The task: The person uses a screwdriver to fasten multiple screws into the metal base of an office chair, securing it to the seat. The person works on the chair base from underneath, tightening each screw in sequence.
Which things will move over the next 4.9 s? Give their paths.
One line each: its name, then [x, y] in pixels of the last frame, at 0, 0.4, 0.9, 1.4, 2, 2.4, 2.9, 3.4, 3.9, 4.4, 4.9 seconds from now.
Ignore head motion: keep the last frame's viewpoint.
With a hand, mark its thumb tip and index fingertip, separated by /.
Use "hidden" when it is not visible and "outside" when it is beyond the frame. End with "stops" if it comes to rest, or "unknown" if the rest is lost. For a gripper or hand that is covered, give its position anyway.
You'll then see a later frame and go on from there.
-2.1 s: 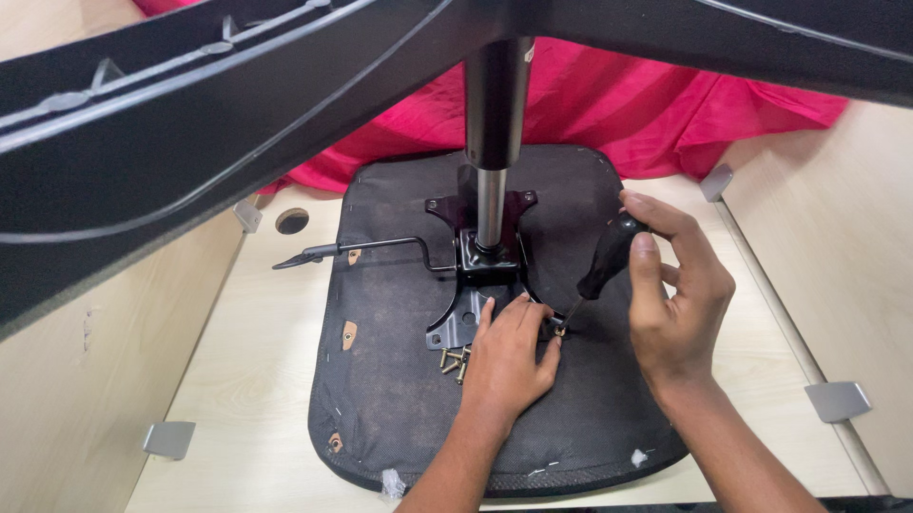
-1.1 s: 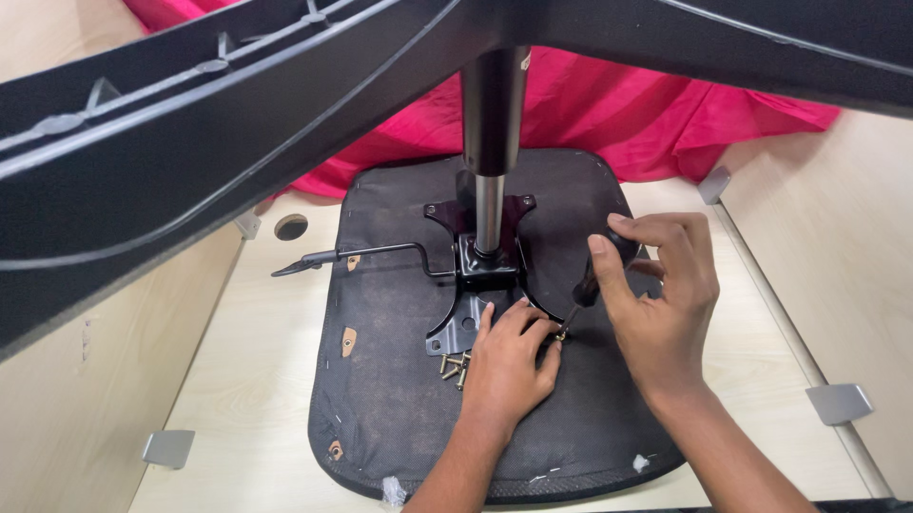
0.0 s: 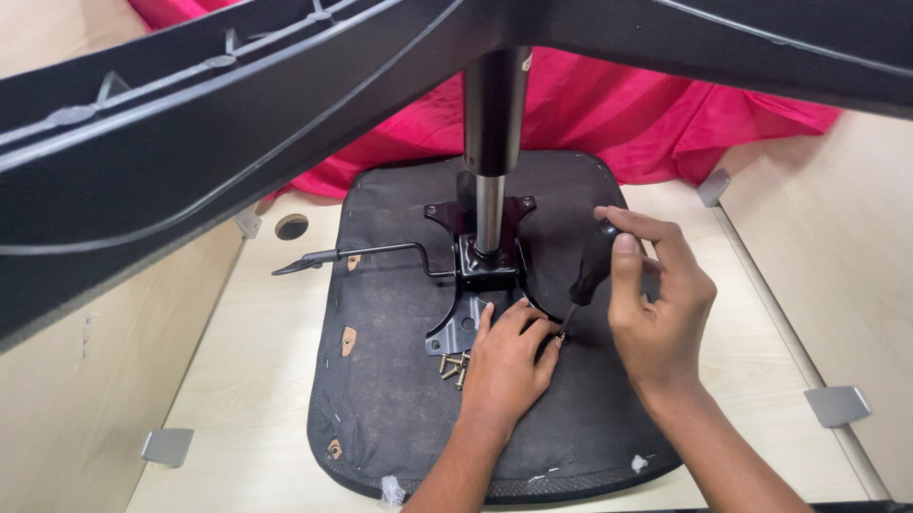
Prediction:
black-handled screwdriver: [589, 276] [590, 275] [590, 277] [592, 279] [594, 279] [595, 278] [595, 278] [590, 277] [591, 276] [605, 276] [657, 266]
right hand: [621, 237]/[612, 221] [622, 239]/[621, 224] [600, 232]/[616, 214] [595, 236]/[614, 214] [605, 229]/[627, 216] [607, 231]/[628, 222] [608, 230]/[638, 223] [589, 231]/[611, 208] [603, 239]/[612, 215] [605, 233]/[652, 215] [673, 219]/[720, 203]

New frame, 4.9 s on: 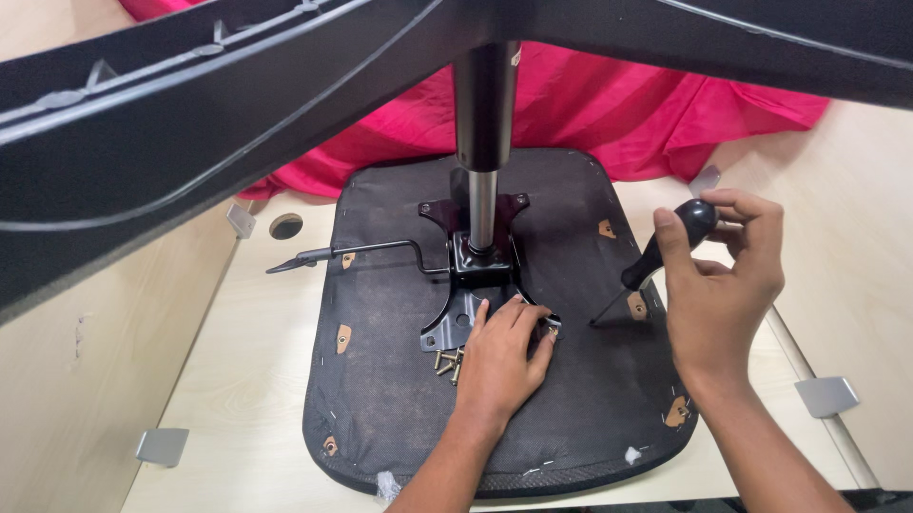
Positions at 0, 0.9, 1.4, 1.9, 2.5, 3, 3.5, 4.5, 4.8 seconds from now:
black-handled screwdriver: [646, 262] [618, 271] [615, 274] [615, 274] [614, 273] [615, 273] [613, 273] [454, 278] [451, 282]
brass screw: [438, 359] [438, 359] [441, 360] [426, 345] [429, 336] [430, 338] stops
left hand: [550, 333]/[544, 312] [426, 372]/[419, 361] [448, 359]/[430, 363] [423, 350]/[414, 350] [432, 339]/[427, 323] [431, 345]/[425, 340] stops
right hand: [661, 215]/[705, 199] [616, 226]/[652, 205] [608, 230]/[646, 211] [613, 232]/[648, 210] [607, 231]/[647, 210] [614, 227]/[649, 206] [607, 228]/[645, 204] [451, 252]/[454, 213] [447, 259]/[451, 219]

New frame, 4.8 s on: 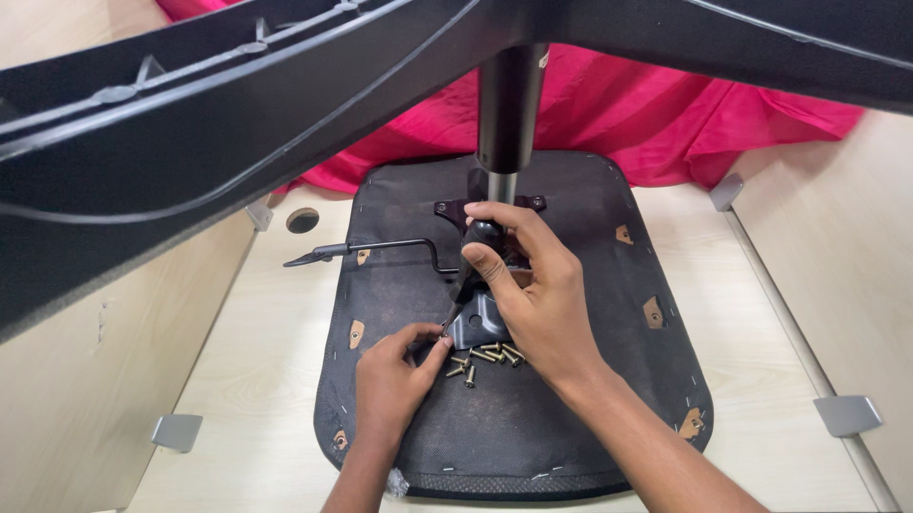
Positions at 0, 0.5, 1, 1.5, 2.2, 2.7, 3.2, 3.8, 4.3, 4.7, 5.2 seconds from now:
black-handled screwdriver: [468, 275] [450, 276] [441, 285] [438, 284] [439, 281] [441, 276] [437, 285] [440, 281] stops
right hand: [465, 252]/[469, 212] [448, 255]/[441, 213] [427, 275]/[422, 236] [421, 275]/[413, 230] [425, 279]/[414, 227] [437, 266]/[421, 213] [420, 274]/[404, 234] [424, 270]/[418, 224] [421, 273]/[408, 226] [407, 284]/[414, 234] [416, 269]/[400, 225]

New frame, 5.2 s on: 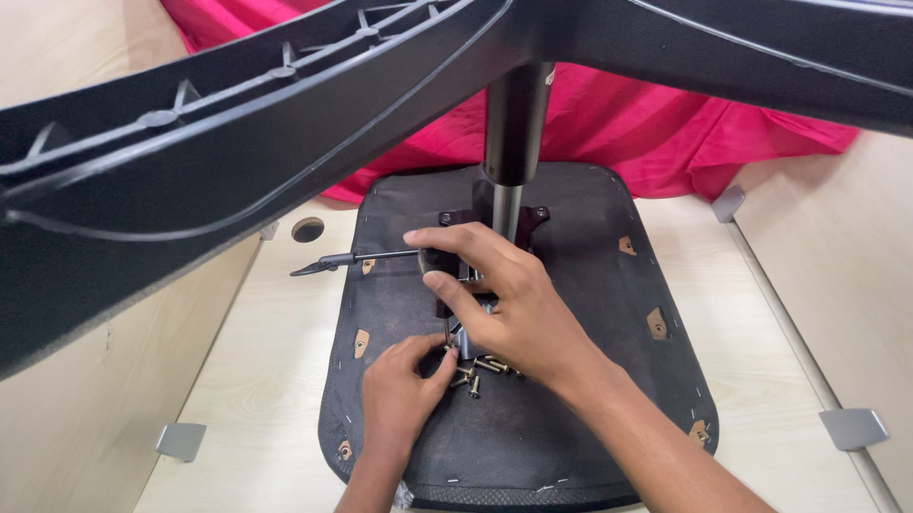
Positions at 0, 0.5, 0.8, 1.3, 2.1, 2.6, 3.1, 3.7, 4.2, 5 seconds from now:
black-handled screwdriver: [442, 289] [439, 297] [436, 294] [438, 296] [448, 289] [457, 283] [553, 298] [566, 356] [560, 368] [558, 375]
right hand: [424, 281]/[408, 237] [415, 288]/[409, 250] [420, 290]/[410, 246] [414, 302]/[407, 267] [443, 275]/[427, 239] [453, 262]/[446, 230] [547, 210]/[529, 197] [523, 306]/[535, 271] [514, 316]/[521, 281] [503, 318]/[506, 303]

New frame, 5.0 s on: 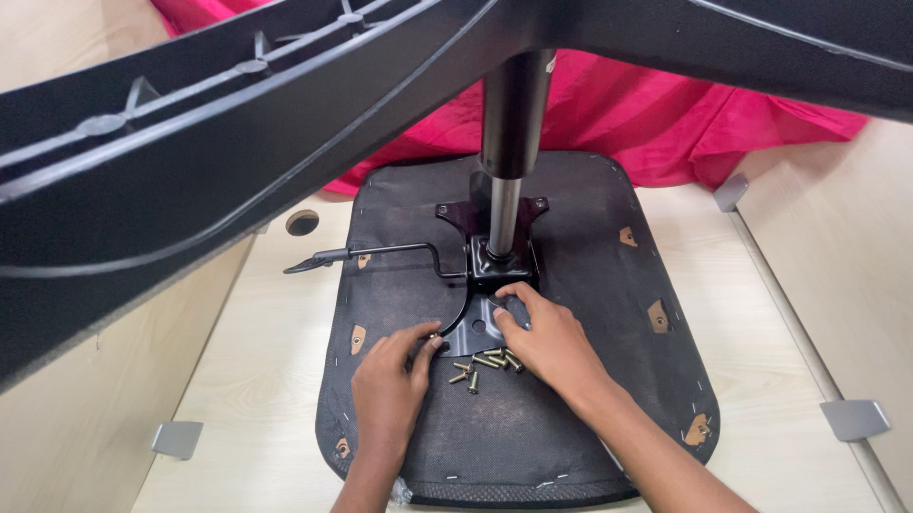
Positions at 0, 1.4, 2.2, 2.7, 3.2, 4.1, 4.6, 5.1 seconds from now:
black-handled screwdriver: [556, 373] [513, 273] [534, 263] [477, 286] [475, 289] [445, 285] [431, 297] [432, 295]
right hand: [501, 316]/[504, 300] [528, 226]/[549, 193] [552, 218]/[581, 187] [476, 252]/[499, 218] [466, 260]/[489, 225] [439, 266]/[421, 219] [412, 282]/[392, 241] [415, 283]/[400, 241]

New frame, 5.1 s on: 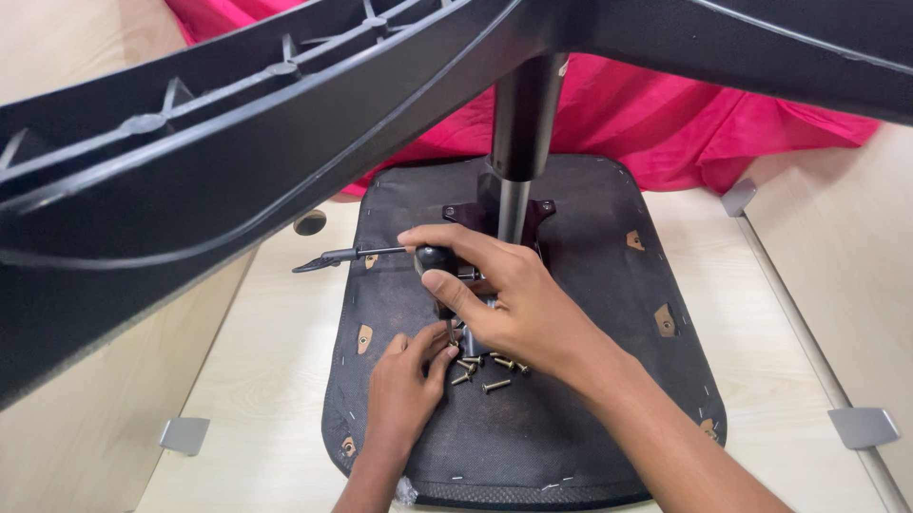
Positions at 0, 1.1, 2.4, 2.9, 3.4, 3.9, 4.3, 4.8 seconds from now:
right hand: [424, 282]/[409, 240] [431, 270]/[425, 236] [425, 261]/[409, 232] [420, 256]/[427, 235] [415, 265]/[419, 241] [439, 251]/[417, 234] [424, 253]/[424, 226] [436, 264]/[414, 241]

